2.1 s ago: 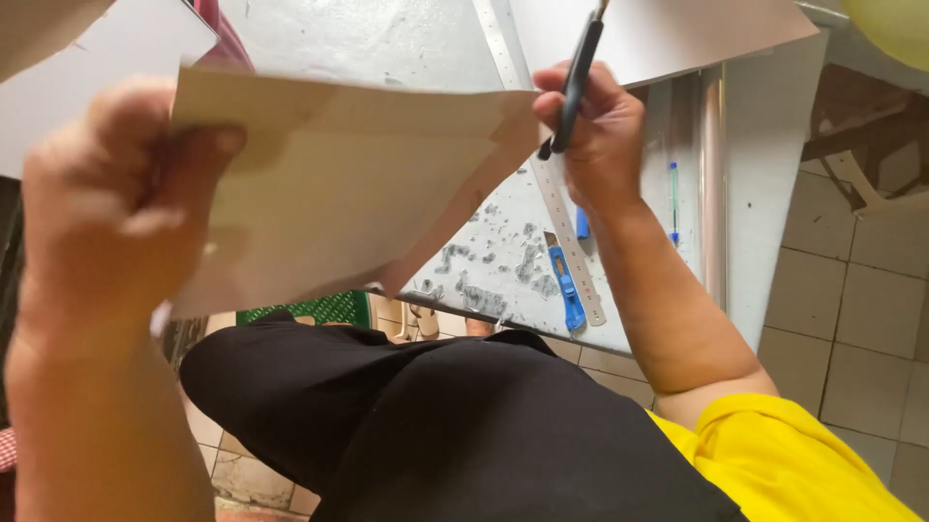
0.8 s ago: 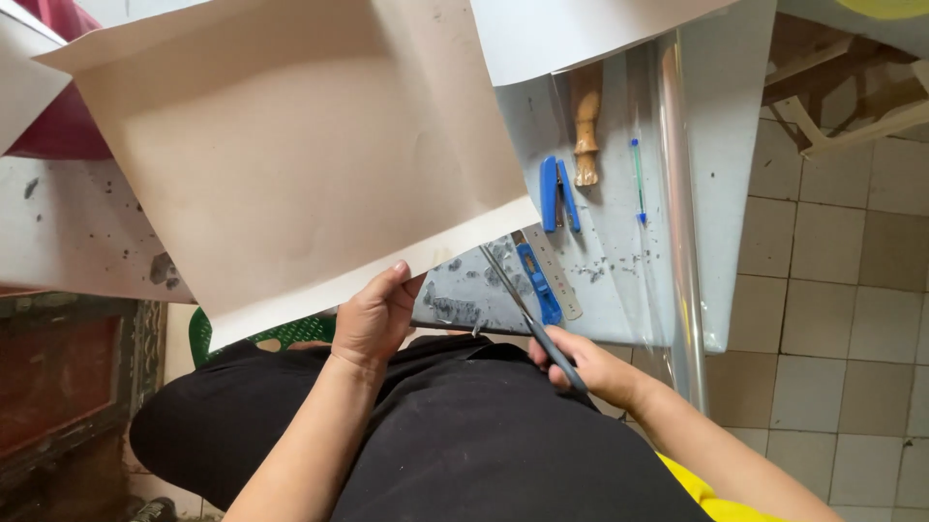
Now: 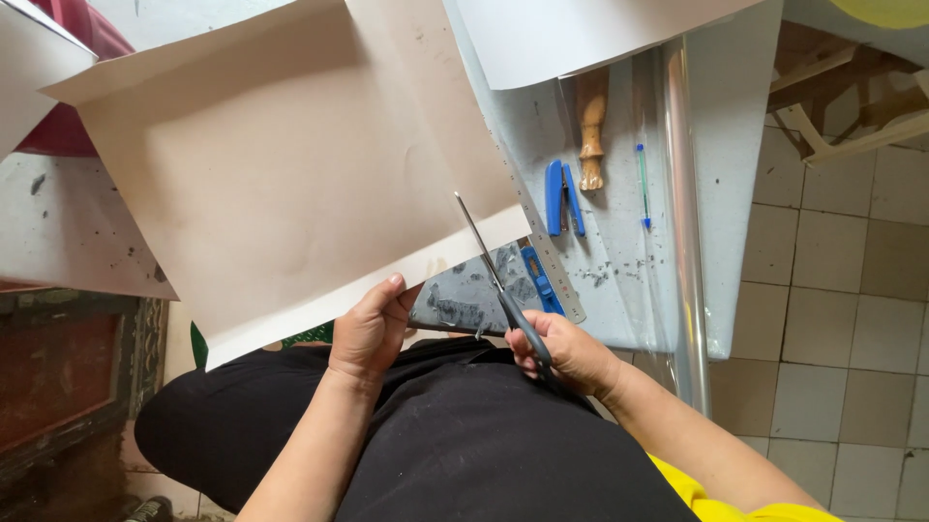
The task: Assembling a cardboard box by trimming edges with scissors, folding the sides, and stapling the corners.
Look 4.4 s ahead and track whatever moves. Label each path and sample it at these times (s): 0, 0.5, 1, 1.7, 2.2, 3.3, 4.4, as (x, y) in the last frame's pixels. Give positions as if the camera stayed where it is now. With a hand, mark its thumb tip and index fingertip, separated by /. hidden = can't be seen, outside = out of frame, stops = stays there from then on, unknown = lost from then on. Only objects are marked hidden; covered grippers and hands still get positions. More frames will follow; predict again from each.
white cardboard box sheet: (298, 167) (334, 188) (311, 170) (328, 185) (323, 194) (336, 201) (311, 186)
black-handled scissors: (504, 294) (481, 283) (423, 310) (340, 328) (350, 320) (540, 272) (454, 287)
left hand: (401, 284)/(393, 255) (299, 288)/(315, 284) (284, 275)/(265, 275) (315, 288)/(302, 294) (331, 294)/(318, 297) (372, 287)/(367, 283) (419, 257)/(407, 252)
right hand: (501, 338)/(513, 345) (493, 301)/(500, 332) (437, 335)/(458, 348) (352, 347)/(386, 360) (363, 339)/(395, 348) (591, 305)/(544, 325) (450, 314)/(468, 334)

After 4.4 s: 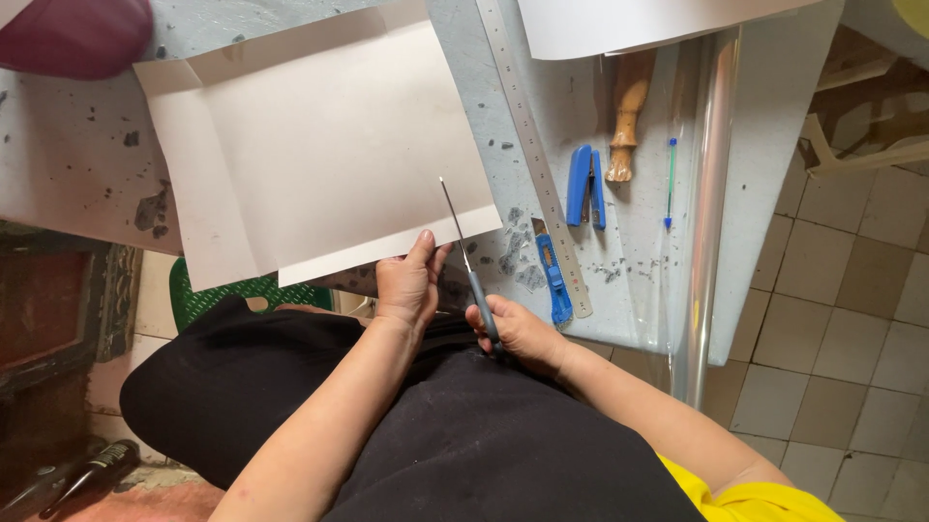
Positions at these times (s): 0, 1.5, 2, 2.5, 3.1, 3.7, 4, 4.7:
white cardboard box sheet: (319, 145) (347, 153) (325, 176) (306, 226) (139, 234) (245, 332) (273, 320) (308, 368)
black-handled scissors: (472, 276) (533, 268) (552, 188) (553, 179) (555, 163) stops
left hand: (430, 234)/(416, 227) (306, 280)/(297, 271) (287, 318)/(230, 274) (313, 413)/(287, 413) (435, 320)/(429, 190) (445, 332)/(418, 331) (476, 325)/(456, 322) (494, 357)/(494, 338)
right hand: (460, 301)/(476, 323) (550, 315)/(566, 311) (556, 235)/(571, 224) outside (436, 324)/(403, 303) (523, 239)/(529, 228) (466, 243)/(472, 226) (425, 239)/(423, 228)

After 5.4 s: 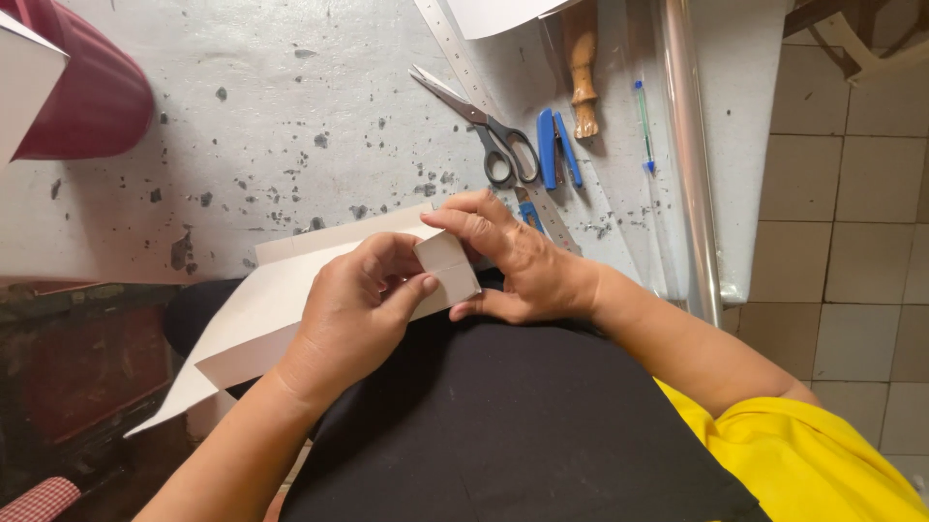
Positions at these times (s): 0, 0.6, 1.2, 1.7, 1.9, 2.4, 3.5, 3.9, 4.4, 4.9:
white cardboard box sheet: (283, 312) (291, 305) (328, 298) (325, 306) (322, 309) (318, 320) (311, 325) stops
blue stapler: (556, 148) (556, 148) (556, 148) (556, 148) (563, 138) (464, 214) (419, 246) stops
left hand: (430, 281)/(426, 254) (443, 280)/(431, 260) (453, 303)/(451, 276) (457, 309)/(442, 267) (462, 319)/(444, 266) (462, 314)/(432, 243) (454, 308)/(425, 247) (483, 327)/(462, 293) (482, 312)/(450, 310) (485, 312)/(452, 298)
right hand: (448, 322)/(423, 212) (444, 312)/(424, 225) (463, 288)/(433, 258) (540, 164)/(571, 141) (551, 153)/(569, 148) (466, 251)/(455, 163) (396, 259)/(426, 218) (398, 257)/(431, 225) (401, 255)/(433, 232) (404, 250)/(433, 233)

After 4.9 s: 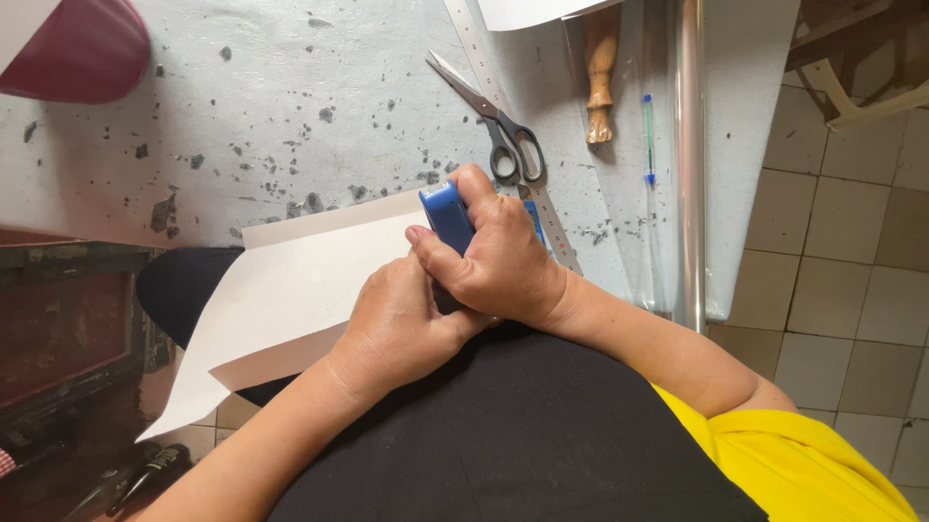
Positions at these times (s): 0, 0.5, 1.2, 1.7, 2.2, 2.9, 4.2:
white cardboard box sheet: (312, 290) (331, 266) (311, 272) (298, 253) (332, 221) (360, 196) (362, 156)
blue stapler: (449, 220) (395, 192) (259, 400) (235, 388) (263, 332) (309, 271) (374, 191)
left hand: (492, 298)/(458, 282) (200, 421)/(165, 319) (170, 316)/(180, 328) (262, 350)/(266, 364) (340, 333)/(317, 347) (392, 302)/(379, 296) (423, 283)/(352, 198)
right hand: (416, 228)/(446, 213) (422, 149)/(451, 144) (299, 319)/(296, 256) (324, 321)/(339, 274) (362, 283)/(374, 243) (401, 141)/(377, 169) (344, 155)/(379, 169)

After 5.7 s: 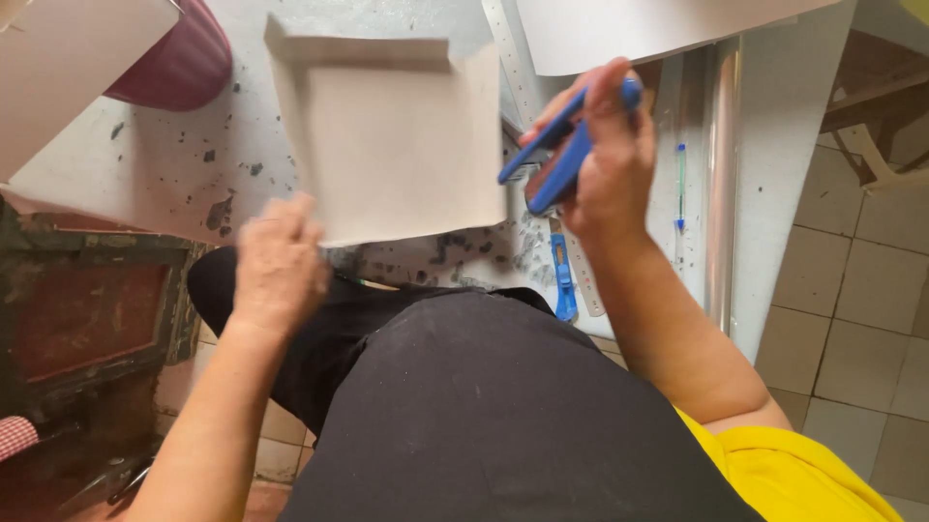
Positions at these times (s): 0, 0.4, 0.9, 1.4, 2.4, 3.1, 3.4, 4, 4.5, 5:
white cardboard box sheet: (389, 138) (372, 119) (401, 173) (373, 155) (371, 193) (373, 201) (372, 195) (369, 194) (369, 201) (357, 205)
blue stapler: (569, 145) (553, 208) (568, 222) (561, 181) (518, 202) (503, 210) (529, 245) (500, 164) (456, 186) (451, 182)
left hand: (313, 252)/(313, 249) (446, 230)/(435, 215) (294, 224)/(307, 171) (399, 254)/(424, 236) (443, 248)/(444, 252) (465, 253)/(469, 219) (459, 247)/(467, 212) (467, 238)/(470, 187) (462, 238)/(450, 255) (468, 239)/(454, 226)
right hand: (613, 76)/(568, 99) (521, 180)/(538, 181) (541, 205)/(560, 195) (549, 190)/(544, 160) (485, 210)/(485, 192) (476, 218)/(478, 198) (500, 239)/(515, 222) (463, 159)/(487, 163) (419, 192)/(459, 178) (409, 195)/(451, 178)

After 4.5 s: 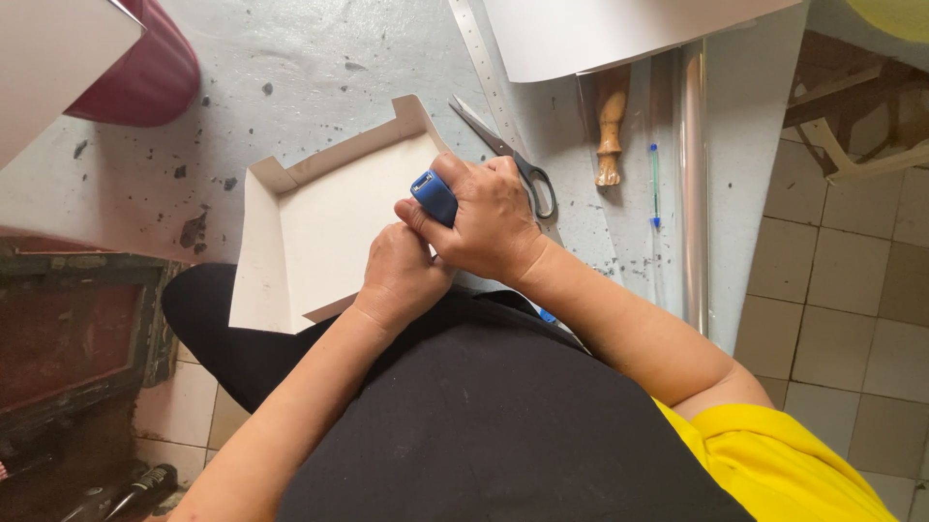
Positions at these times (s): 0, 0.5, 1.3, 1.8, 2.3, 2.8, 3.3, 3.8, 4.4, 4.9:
white cardboard box sheet: (348, 218) (336, 223) (335, 220) (350, 191) (350, 196) (370, 207) (358, 201) (357, 194) (311, 206) (278, 180)
blue stapler: (436, 199) (430, 195) (429, 202) (523, 166) (583, 194) stops
carved wooden pestle: (610, 125) (610, 125) (610, 125) (610, 125) (610, 125) (610, 125) (610, 125) (610, 125) (613, 121) (533, 201)
left hand: (444, 250)/(432, 267) (449, 252)/(436, 239) (457, 254)/(445, 254) (453, 256)/(445, 185) (305, 330)/(312, 294) (341, 313)/(333, 291) (354, 294)/(330, 269) (338, 293)/(332, 272) (261, 281)/(246, 235) (280, 251)/(238, 226)
right hand: (398, 208)/(438, 192) (389, 211)/(430, 192) (389, 216)/(432, 202) (487, 141)/(503, 142) (447, 246)/(450, 241) (402, 268)/(405, 273) (407, 270)/(406, 268) (537, 191)/(532, 186) (595, 138)/(627, 127) (554, 261)/(554, 260)

